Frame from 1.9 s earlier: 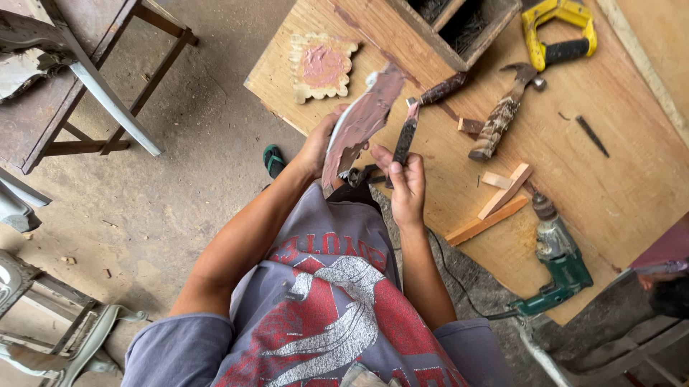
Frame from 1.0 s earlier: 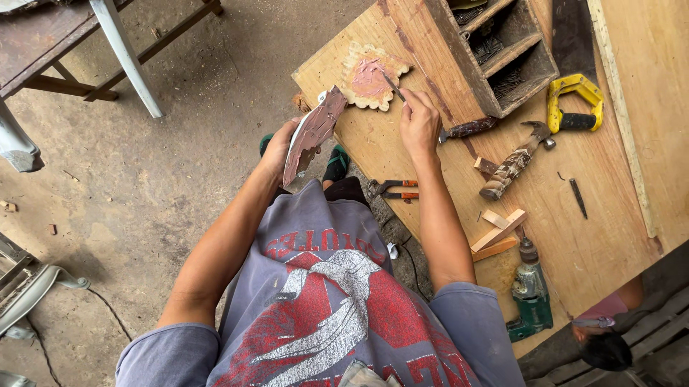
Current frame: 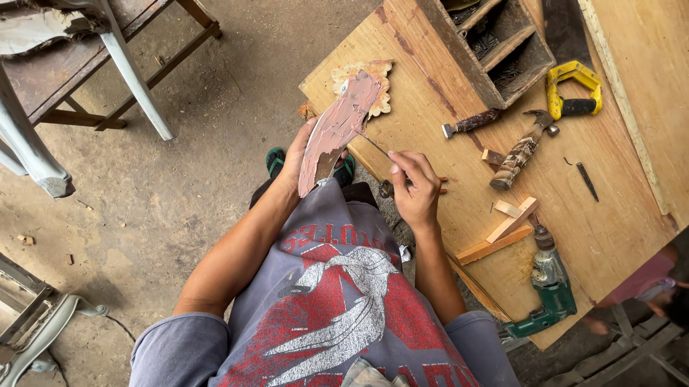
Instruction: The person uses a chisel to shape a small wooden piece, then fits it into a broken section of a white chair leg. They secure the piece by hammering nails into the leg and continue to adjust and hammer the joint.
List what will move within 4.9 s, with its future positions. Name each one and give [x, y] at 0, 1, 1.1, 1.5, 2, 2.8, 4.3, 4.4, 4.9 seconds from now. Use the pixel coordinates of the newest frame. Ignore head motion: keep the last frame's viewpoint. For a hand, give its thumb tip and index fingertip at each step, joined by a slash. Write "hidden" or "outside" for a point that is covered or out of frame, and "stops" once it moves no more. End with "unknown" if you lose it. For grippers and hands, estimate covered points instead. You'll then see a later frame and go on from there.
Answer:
dark narrow putty knife: [385, 154] [388, 160] [383, 153] [376, 166] [379, 156] [381, 161] [355, 198] [356, 201] [377, 150]
left hand: [313, 120]/[342, 120] [304, 115]/[329, 107] [306, 114]/[333, 106] [308, 108]/[334, 98] [308, 110]/[332, 101] [311, 115]/[337, 104] [305, 114]/[322, 93] [306, 114]/[325, 94] [317, 121]/[345, 107]
right hand: [396, 164]/[393, 151] [401, 180]/[396, 161] [398, 176]/[392, 158] [392, 180]/[385, 166] [396, 177]/[390, 161] [400, 186]/[393, 170] [381, 215]/[362, 200] [378, 218]/[361, 204] [396, 173]/[389, 156]

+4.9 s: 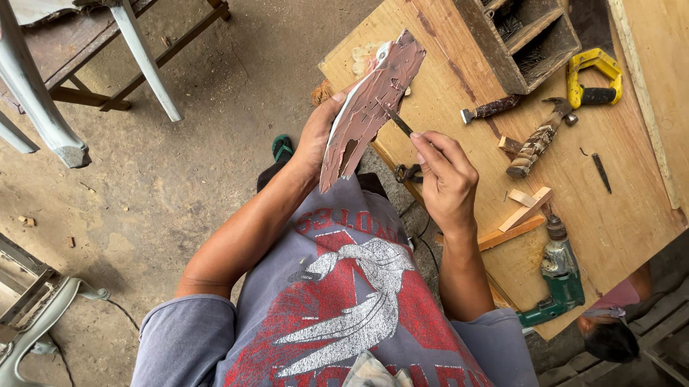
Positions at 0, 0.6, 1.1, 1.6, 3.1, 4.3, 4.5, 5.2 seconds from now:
carved white wooden piece coated with pink filler: [370, 108] [364, 107] [367, 103] [376, 111] [329, 121] [336, 130] [336, 131] [345, 74]
dark narrow putty knife: [405, 127] [379, 176] [393, 183] [396, 161] [425, 107] [414, 79] [412, 80] [408, 87]
left hand: [342, 95]/[370, 82] [337, 94]/[363, 79] [339, 92]/[370, 81] [346, 101]/[374, 93] [304, 110]/[341, 115] [324, 113]/[343, 115] [322, 115]/[340, 114] [326, 65]/[349, 72]
right hand: [422, 152]/[418, 134] [402, 192]/[381, 175] [411, 200]/[397, 186] [423, 175]/[399, 161] [433, 122]/[431, 112] [424, 88]/[420, 78] [423, 89]/[420, 78] [417, 99]/[416, 89]

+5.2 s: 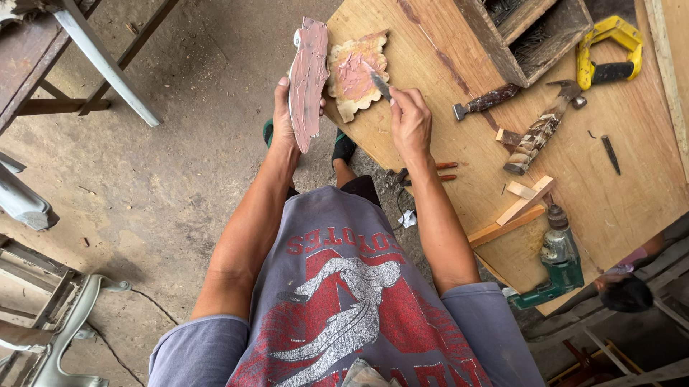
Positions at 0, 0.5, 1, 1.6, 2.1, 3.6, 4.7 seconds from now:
carved white wooden piece coated with pink filler: [308, 82] [309, 83] [315, 83] [308, 138] [317, 187] [319, 193] [322, 194]
dark narrow putty knife: [382, 88] [365, 100] [368, 85] [390, 124] [376, 157] [446, 177] [397, 197]
left hand: [282, 79]/[313, 76] [283, 81]/[314, 74] [290, 81]/[321, 77] [284, 133]/[311, 132] [309, 173]/[331, 178] [302, 184]/[341, 167] [306, 184]/[343, 174]
right hand: [394, 101]/[391, 89] [380, 108]/[376, 98] [381, 95]/[378, 85] [399, 139]/[400, 127] [374, 171]/[377, 169] [449, 187]/[460, 191] [395, 209]/[402, 209]

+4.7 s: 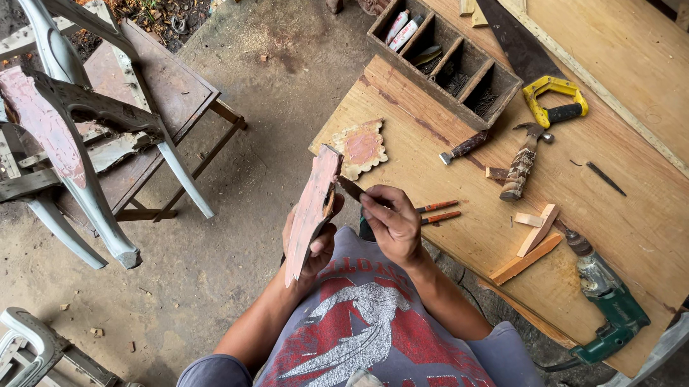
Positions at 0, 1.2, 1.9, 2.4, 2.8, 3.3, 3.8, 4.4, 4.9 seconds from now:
carved white wooden piece coated with pink filler: [312, 210] [313, 202] [315, 204] [316, 204] [322, 204] [320, 198] [324, 196] [326, 197] [320, 195]
dark narrow putty knife: [361, 195] [367, 191] [385, 189] [378, 182] [375, 179] [377, 199] [375, 195] [381, 181] [365, 200]
right hand: [364, 210]/[362, 198] [381, 199]/[373, 190] [403, 195]/[390, 185] [394, 193]/[382, 186] [398, 189]/[386, 178] [393, 210]/[379, 204] [401, 205]/[386, 192] [403, 196]/[389, 184] [380, 213]/[370, 204]

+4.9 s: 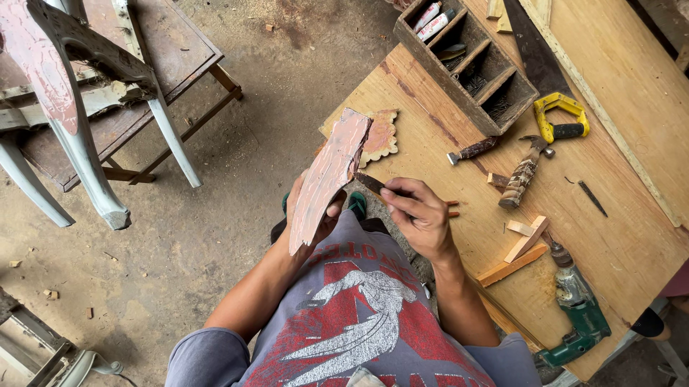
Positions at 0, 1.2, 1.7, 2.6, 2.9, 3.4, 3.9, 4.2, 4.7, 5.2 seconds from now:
carved white wooden piece coated with pink filler: [329, 177] [335, 178] [334, 176] [325, 167] [327, 170] [329, 177] [331, 188] [326, 186] [321, 189] [320, 192]
dark narrow putty knife: [380, 188] [381, 188] [397, 181] [383, 178] [380, 182] [402, 186] [409, 162] [402, 174] [405, 172] [419, 156]
left hand: [309, 171]/[333, 172] [311, 171]/[338, 168] [309, 169]/[341, 168] [294, 162]/[333, 163] [294, 166]/[334, 164] [300, 169]/[337, 173] [305, 175]/[335, 176] [304, 177]/[331, 174] [306, 176]/[336, 170] [310, 177]/[340, 167]
right hand: [392, 203]/[386, 193] [394, 205]/[388, 191] [416, 204]/[410, 188] [398, 200]/[394, 180] [390, 204]/[386, 184] [414, 207]/[405, 187] [420, 183]/[411, 167] [422, 197]/[411, 181] [410, 189]/[408, 173] [415, 173]/[418, 157]

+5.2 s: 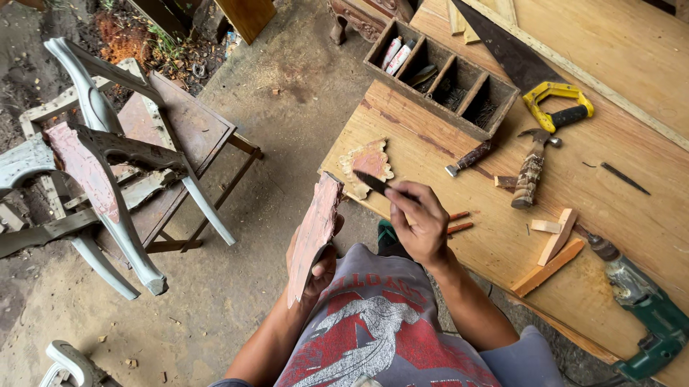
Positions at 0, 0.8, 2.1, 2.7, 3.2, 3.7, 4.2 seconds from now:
carved white wooden piece coated with pink filler: [314, 234] [300, 231] [241, 244] [160, 264] [125, 249] [136, 279] [148, 271]
dark narrow putty knife: [381, 187] [358, 207] [380, 187] [371, 218] hidden hidden hidden
left hand: [304, 223]/[327, 209] [296, 227]/[310, 214] [224, 262]/[230, 236] [193, 279]/[154, 269] [157, 256]/[121, 247] [149, 278]/[132, 272] [157, 272]/[142, 267]
right hand: [393, 200]/[387, 187] [367, 220]/[362, 207] [396, 183]/[394, 173] [300, 177]/[296, 168] [210, 173]/[204, 164] [104, 159]/[97, 151] [97, 161]/[94, 152]

